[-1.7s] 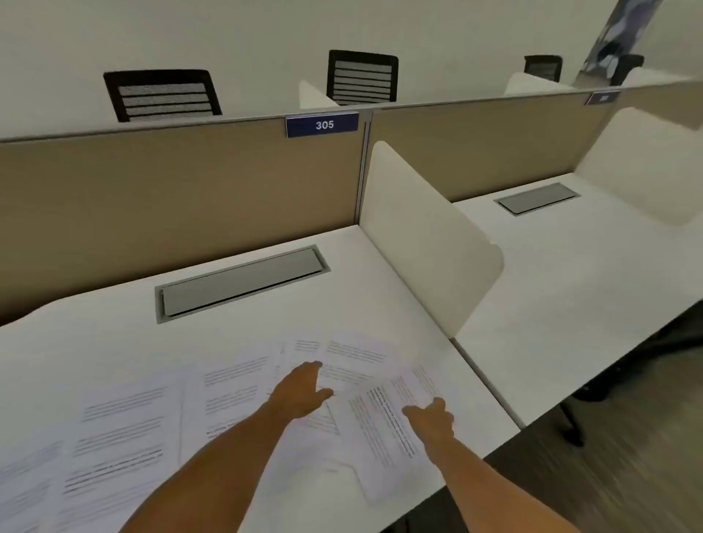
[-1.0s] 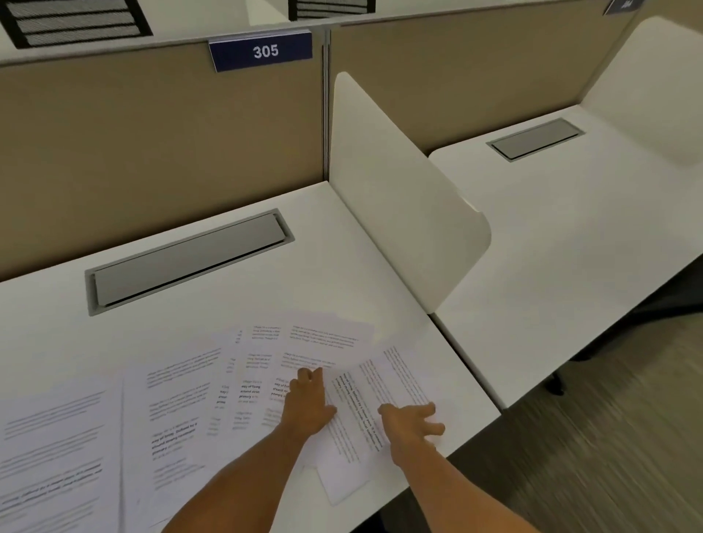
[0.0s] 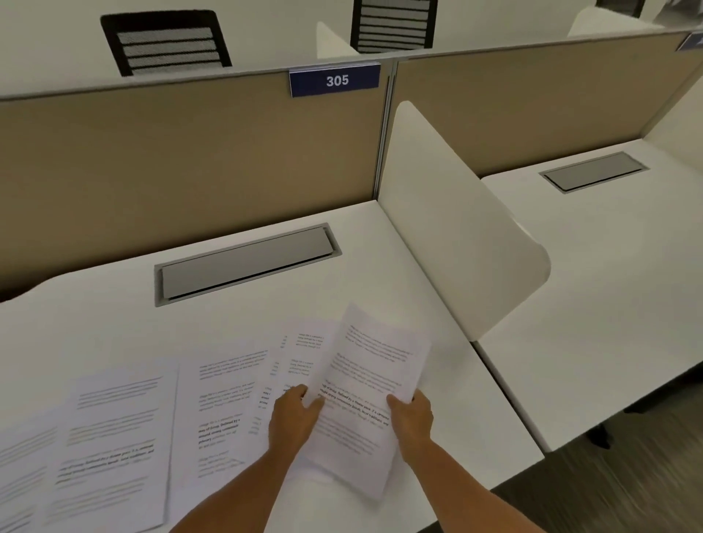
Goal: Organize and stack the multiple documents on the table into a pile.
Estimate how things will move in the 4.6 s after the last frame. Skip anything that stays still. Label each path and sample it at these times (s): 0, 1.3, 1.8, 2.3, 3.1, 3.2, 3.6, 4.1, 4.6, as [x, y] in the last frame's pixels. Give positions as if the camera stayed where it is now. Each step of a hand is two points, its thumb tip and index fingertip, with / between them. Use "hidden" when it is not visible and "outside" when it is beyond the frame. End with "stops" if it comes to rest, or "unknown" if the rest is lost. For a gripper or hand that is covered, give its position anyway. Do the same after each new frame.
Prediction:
stack of printed papers: [360, 398] [321, 391] [316, 400] [310, 392] [283, 401] [273, 403] [239, 421] [237, 429] [228, 429]
left hand: [323, 396]/[315, 403] [294, 391]/[280, 382] [280, 398]/[262, 389] [279, 393]/[258, 384] [251, 411]/[237, 395] [242, 415]/[229, 400] [210, 440]/[186, 429] [209, 449]/[183, 438] [199, 446]/[173, 438]
right hand: [391, 400]/[395, 389] [340, 402]/[336, 387] [339, 402]/[345, 397] [328, 401]/[355, 382] [305, 398]/[300, 382] [298, 399]/[293, 382] [259, 413]/[254, 400] [258, 427]/[279, 406] [247, 422]/[278, 397]

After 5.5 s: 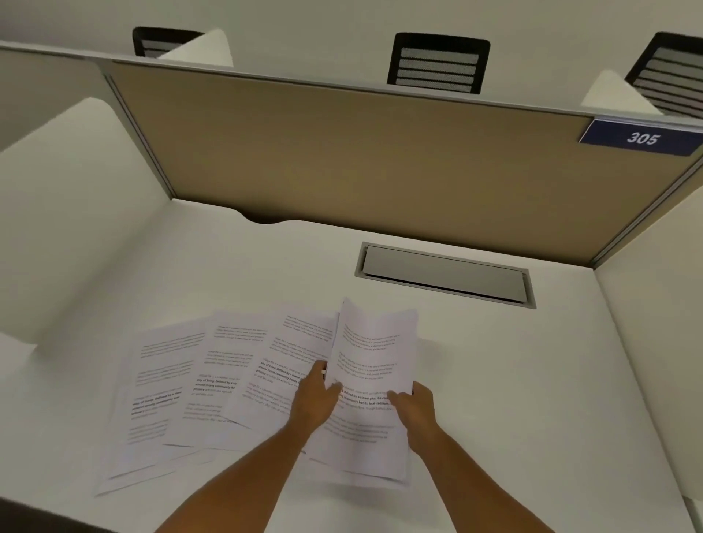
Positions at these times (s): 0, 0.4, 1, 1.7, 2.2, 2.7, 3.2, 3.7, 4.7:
stack of printed papers: [367, 391] [326, 354] [318, 356] [299, 385] [293, 394] [282, 414] [240, 398] [238, 388] [189, 381]
left hand: [341, 382]/[335, 366] [300, 354]/[294, 342] [293, 346]/[302, 348] [270, 366]/[255, 367] [270, 374]/[259, 372] [254, 412]/[251, 393] [202, 397]/[204, 378] [205, 381]/[203, 376] [163, 378]/[163, 363]
right hand: [388, 399]/[385, 387] [347, 351]/[350, 337] [345, 349]/[344, 338] [318, 384]/[339, 378] [315, 395]/[322, 383] [312, 410]/[313, 388] [268, 393]/[269, 375] [259, 386]/[266, 379] [211, 367]/[233, 352]

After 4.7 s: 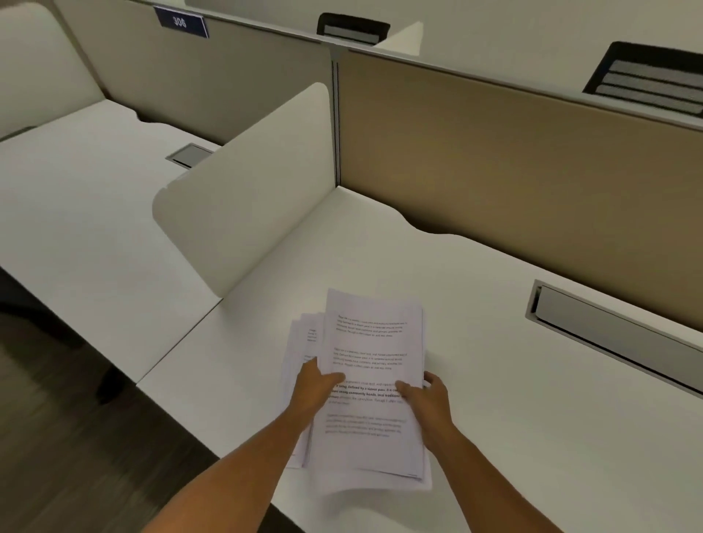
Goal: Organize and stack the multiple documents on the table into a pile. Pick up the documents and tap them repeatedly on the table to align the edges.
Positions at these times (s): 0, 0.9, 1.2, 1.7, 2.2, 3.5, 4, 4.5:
stack of printed papers: [369, 390] [335, 390] [332, 392] [393, 384] [509, 425] [532, 455] [538, 455] [544, 442]
left hand: [346, 379]/[343, 362] [303, 374]/[302, 376] [307, 380]/[296, 362] [370, 374]/[365, 352] [474, 420]/[470, 401] [491, 432]/[491, 402] [502, 428]/[499, 400] [501, 406]/[498, 386]
right hand: [396, 385]/[412, 373] [363, 386]/[379, 370] [354, 386]/[377, 376] [420, 388]/[429, 371] [548, 452]/[551, 437] [578, 472]/[588, 452] [584, 472]/[592, 454] [595, 460]/[601, 446]

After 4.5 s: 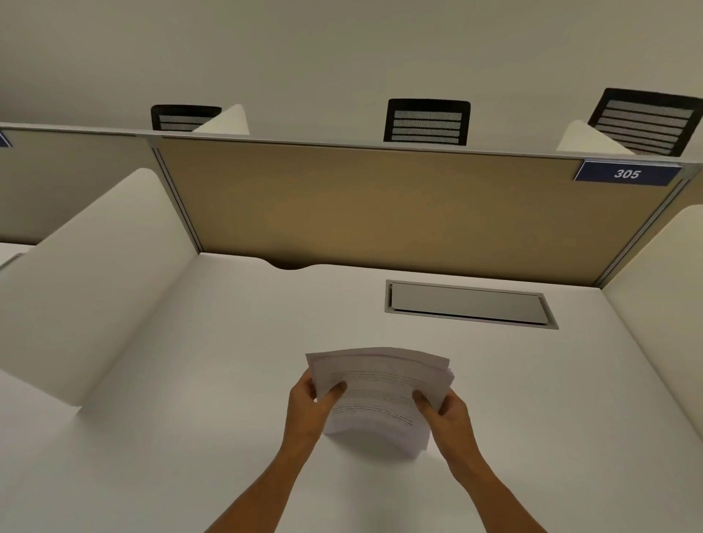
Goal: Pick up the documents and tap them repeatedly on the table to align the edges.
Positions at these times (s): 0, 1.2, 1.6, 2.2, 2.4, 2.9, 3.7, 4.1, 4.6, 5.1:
stack of printed papers: [379, 396] [379, 392] [378, 398] [377, 402] [380, 398] [376, 400] [382, 418] [384, 440] [381, 426] [376, 446]
left hand: [344, 383]/[336, 367] [324, 344]/[337, 365] [342, 397]/[344, 392] [342, 402]/[346, 398] [342, 400]/[345, 391] [343, 410]/[345, 399] [346, 385]/[343, 326] [338, 398]/[340, 406] [322, 401]/[324, 400] [320, 433]/[323, 425]
right hand: [415, 392]/[415, 379] [437, 356]/[413, 365] [413, 401]/[407, 401] [410, 408]/[400, 404] [413, 409]/[405, 403] [411, 416]/[403, 408] [414, 401]/[406, 410] [415, 412]/[412, 410] [434, 430]/[431, 426] [428, 445]/[427, 433]

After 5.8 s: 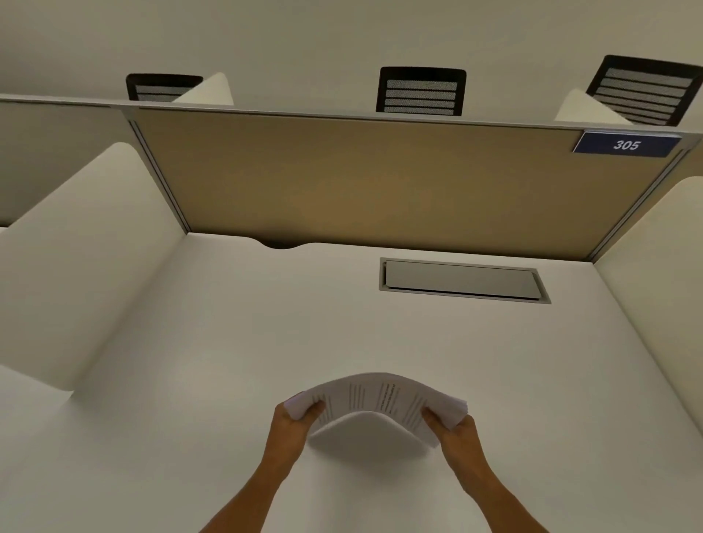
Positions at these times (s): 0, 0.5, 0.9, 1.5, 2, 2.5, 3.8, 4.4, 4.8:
stack of printed papers: [373, 398] [376, 403] [376, 403] [374, 409] [382, 388] [398, 389] [386, 395] [387, 384] [385, 382]
left hand: [322, 404]/[328, 391] [321, 410]/[321, 397] [319, 412]/[320, 399] [316, 416]/[317, 405] [318, 360]/[274, 311] [380, 357]/[384, 343] [361, 374]/[358, 362] [357, 366]/[358, 367] [349, 375]/[354, 371]
right hand: [425, 412]/[426, 402] [428, 415]/[425, 409] [425, 418]/[422, 416] [428, 423]/[424, 420] [426, 373]/[422, 377] [420, 356]/[412, 353] [413, 377]/[409, 362] [419, 375]/[414, 379] [417, 376]/[410, 377]

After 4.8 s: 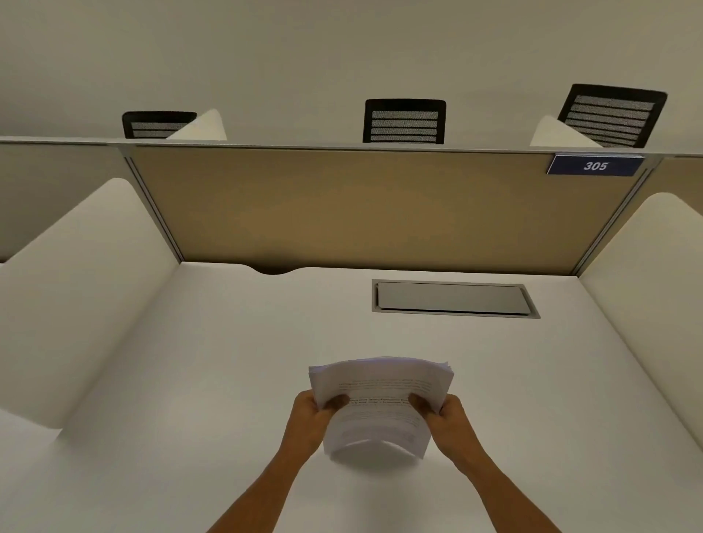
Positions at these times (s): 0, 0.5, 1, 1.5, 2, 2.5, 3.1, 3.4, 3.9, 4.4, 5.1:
stack of printed papers: [379, 403] [382, 402] [379, 415] [384, 402] [388, 410] [370, 417] [365, 427] [366, 424] [366, 426] stops
left hand: [344, 398]/[348, 394] [343, 405]/[348, 396] [340, 416]/[347, 408] [326, 358]/[297, 309] [346, 389]/[346, 393] [318, 403]/[315, 398] [313, 427]/[310, 415] [314, 424]/[310, 410] [314, 430]/[312, 412] [314, 440]/[315, 421] [297, 408]/[276, 387]
right hand: [411, 396]/[404, 397] [418, 399]/[410, 397] [413, 416]/[406, 411] [418, 392]/[408, 393] [407, 393]/[399, 395] [429, 416]/[431, 397] [418, 427]/[417, 415] [417, 425]/[416, 412] [419, 426]/[417, 415] [421, 438]/[418, 423] [412, 401]/[409, 400]

